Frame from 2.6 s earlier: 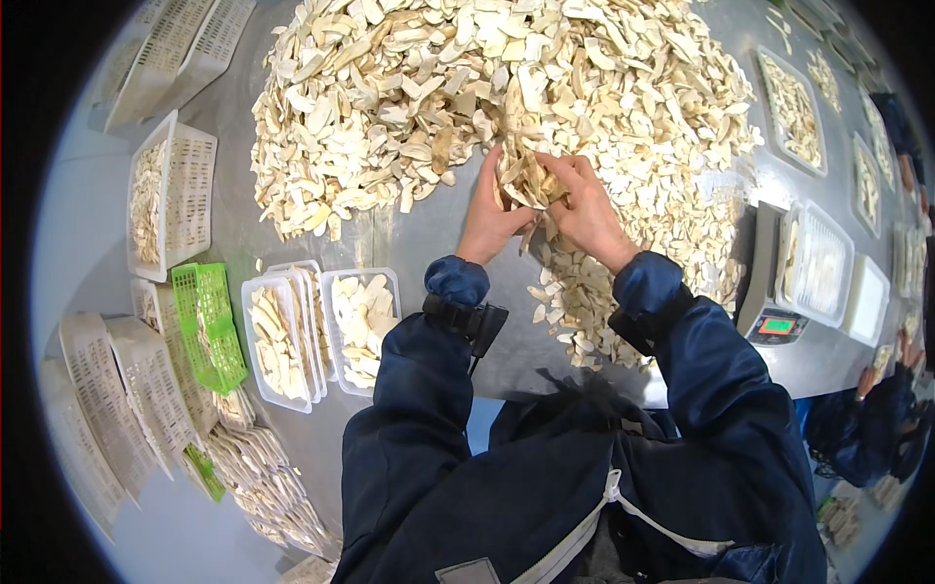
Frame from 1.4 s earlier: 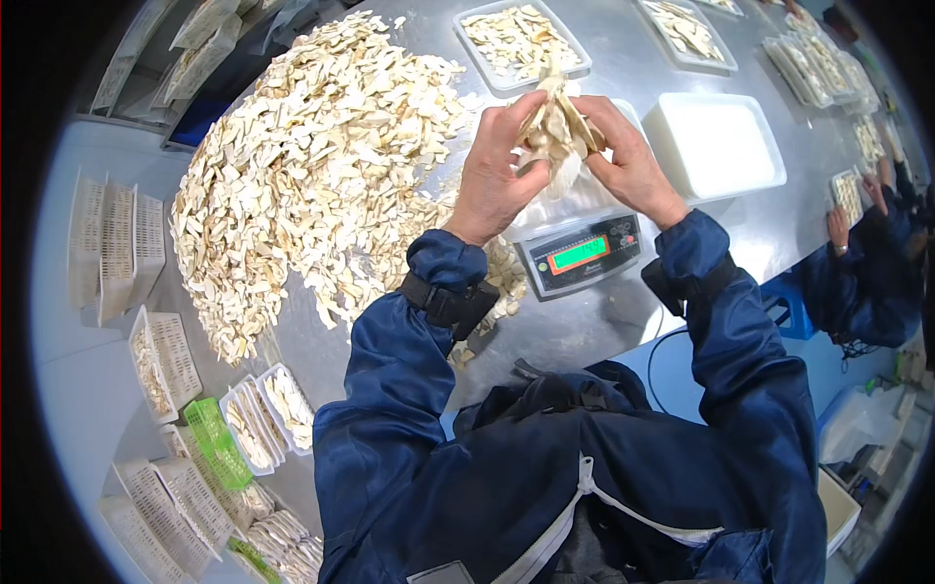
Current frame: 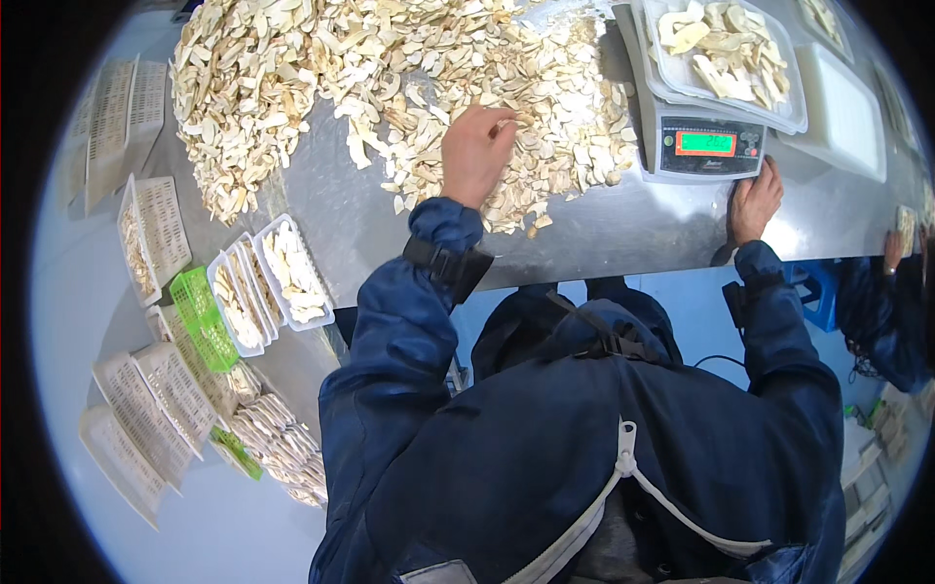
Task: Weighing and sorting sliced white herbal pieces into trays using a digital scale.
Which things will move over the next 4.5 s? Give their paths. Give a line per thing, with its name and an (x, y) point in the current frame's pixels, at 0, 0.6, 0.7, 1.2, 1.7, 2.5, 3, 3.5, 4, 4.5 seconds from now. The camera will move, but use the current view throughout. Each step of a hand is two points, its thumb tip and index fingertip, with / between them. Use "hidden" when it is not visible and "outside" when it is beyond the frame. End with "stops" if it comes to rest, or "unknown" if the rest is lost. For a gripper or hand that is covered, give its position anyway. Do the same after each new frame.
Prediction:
left hand: (511, 130)/(510, 120) (510, 109)/(513, 99) (529, 116)/(529, 105) (541, 124)/(535, 110) (501, 81)/(503, 83) (544, 103)/(536, 93) (489, 90)/(498, 87) outside (561, 125)/(559, 110) (539, 91)/(551, 98)

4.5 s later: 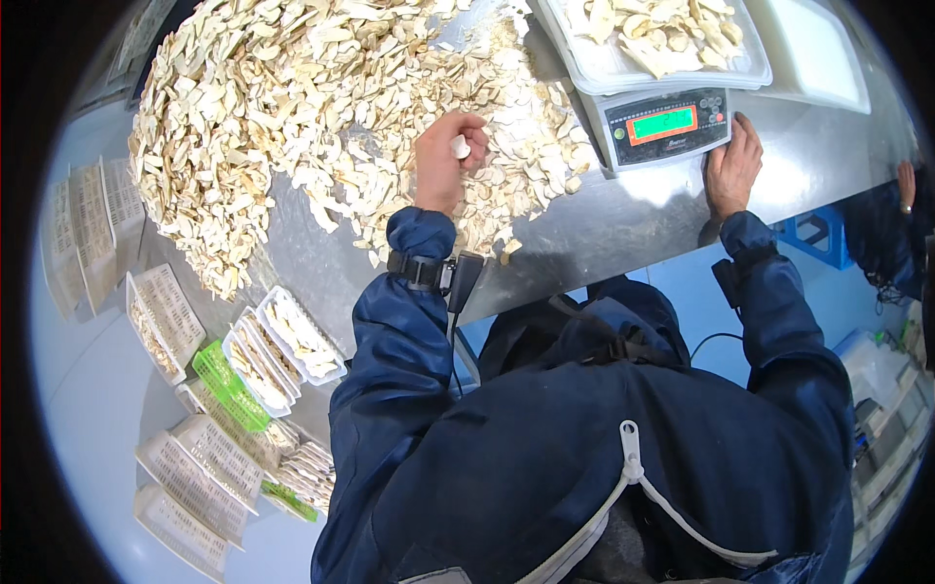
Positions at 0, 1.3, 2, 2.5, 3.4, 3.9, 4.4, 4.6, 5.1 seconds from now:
left hand: (471, 116)/(485, 118) (495, 87)/(494, 88) (478, 63)/(491, 70) (517, 86)/(516, 78) (482, 105)/(482, 107) (474, 77)/(468, 75) (494, 107)/(491, 102) (504, 135)/(499, 126) (544, 153)/(536, 146)

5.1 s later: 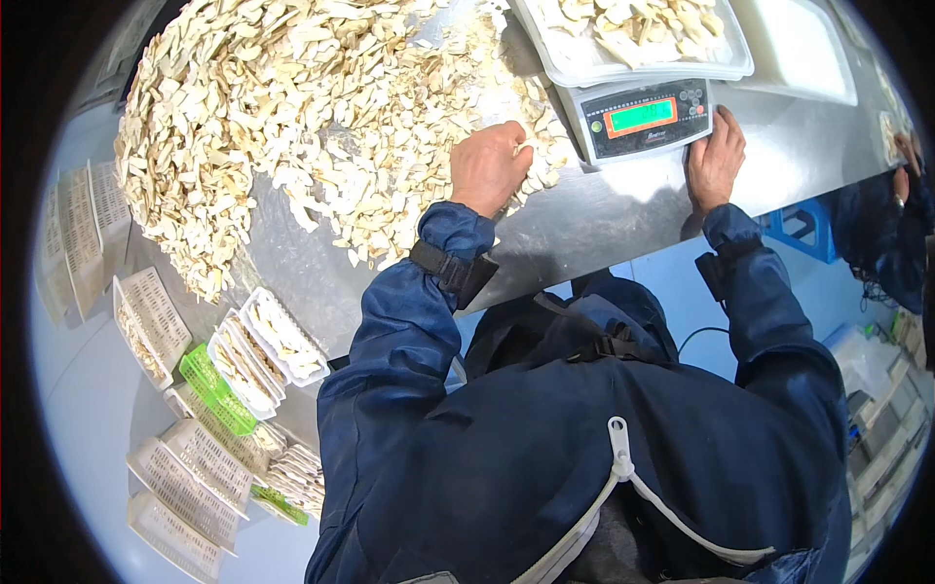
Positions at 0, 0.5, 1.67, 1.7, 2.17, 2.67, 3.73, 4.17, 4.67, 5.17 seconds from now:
small white herbal slice: hidden hidden (545, 186) (546, 186) (500, 188) hidden hidden hidden hidden hidden
left hand: (526, 147)/(518, 140) (525, 176)/(534, 155) (540, 195)/(546, 177) (539, 197)/(545, 179) (522, 191)/(528, 190) (560, 193)/(552, 182) (435, 185)/(444, 178) (454, 185)/(452, 178) (478, 187)/(473, 175) (462, 173)/(466, 167)

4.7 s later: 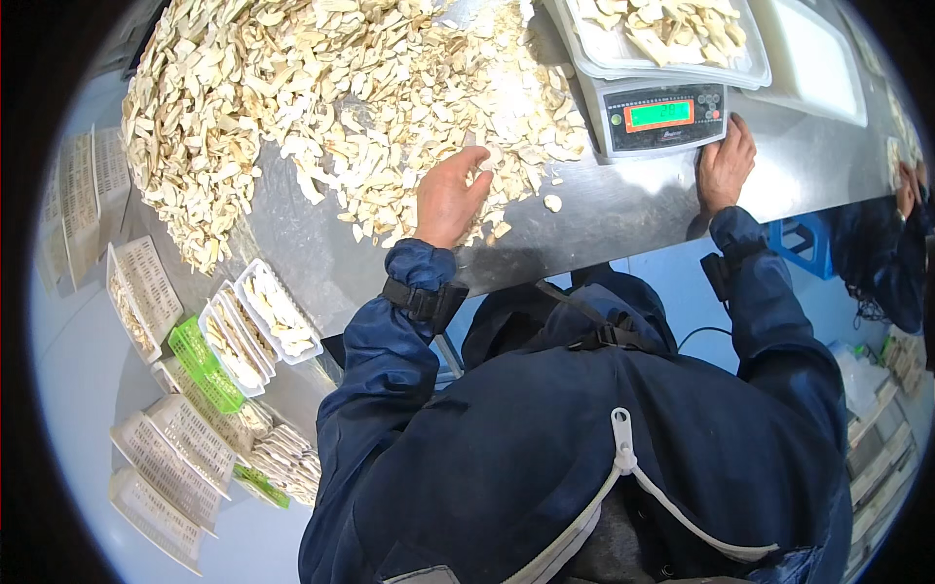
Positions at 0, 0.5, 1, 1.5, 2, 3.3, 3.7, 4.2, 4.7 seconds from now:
left hand: (490, 172)/(485, 160) (475, 157)/(479, 151) (460, 139)/(462, 140) outside (463, 186)/(477, 187) (529, 162)/(533, 151) (524, 165)/(524, 153) (562, 160)/(561, 152) (503, 175)/(506, 176)

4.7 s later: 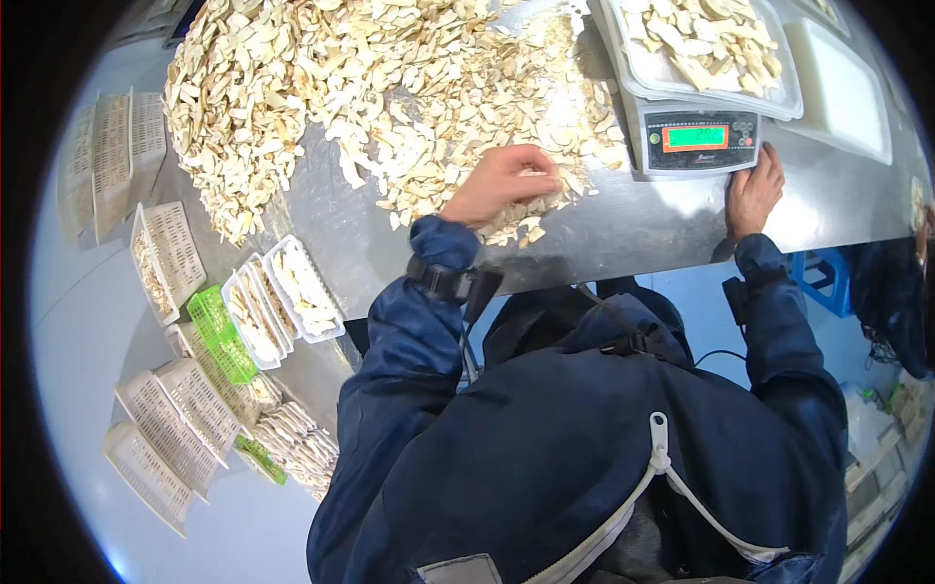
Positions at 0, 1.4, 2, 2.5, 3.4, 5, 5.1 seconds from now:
left hand: (542, 180)/(544, 181) (400, 181)/(399, 183) (441, 175)/(432, 166) (435, 119)/(431, 124) (471, 173)/(480, 176) (565, 190)/(567, 186) (566, 193)/(566, 188)

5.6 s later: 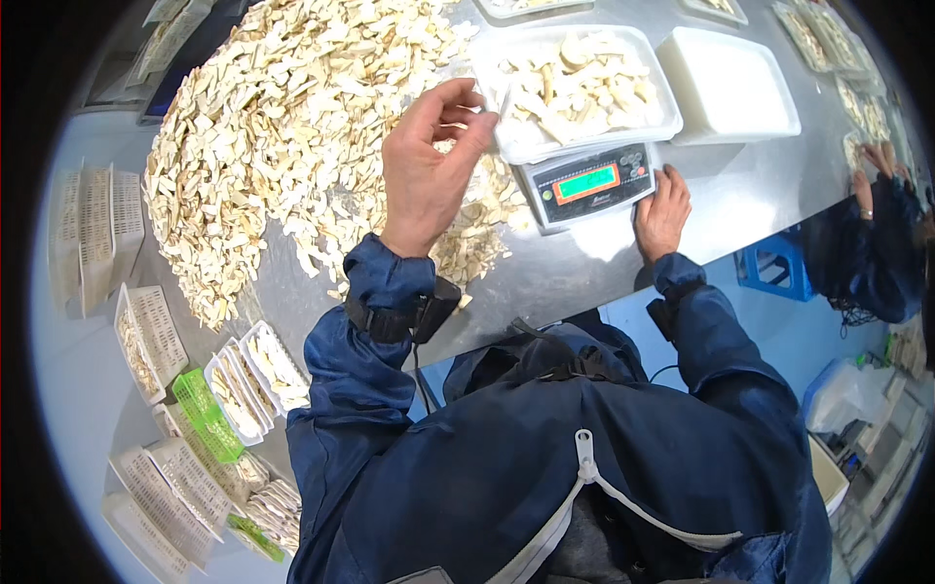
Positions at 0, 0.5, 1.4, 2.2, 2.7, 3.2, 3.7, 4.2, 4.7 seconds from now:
clear plastic tray: (576, 88) (576, 88) (574, 80) (574, 78) (568, 86) (572, 97) (568, 130) (787, 17) (816, 40)
handful of white herbal slices: (581, 86) (581, 86) (594, 76) (584, 77) (568, 85) (572, 95) (567, 129) (772, 9) (811, 37)
left hand: (488, 112)/(480, 93) (462, 238)/(453, 237) (560, 105)/(545, 64) (546, 114)/(550, 77) (492, 120)/(469, 99) (485, 136)/(471, 107) (464, 160)/(458, 133) (629, 114)/(620, 78) (654, 134)/(628, 108)
right hand: (651, 195)/(657, 172) (657, 206)/(652, 184) (665, 115)/(659, 107) (665, 125)/(656, 115) (666, 113)/(664, 103) (659, 133)/(660, 132) (659, 167)/(654, 170) (841, 125)/(826, 112) (830, 83)/(826, 81)

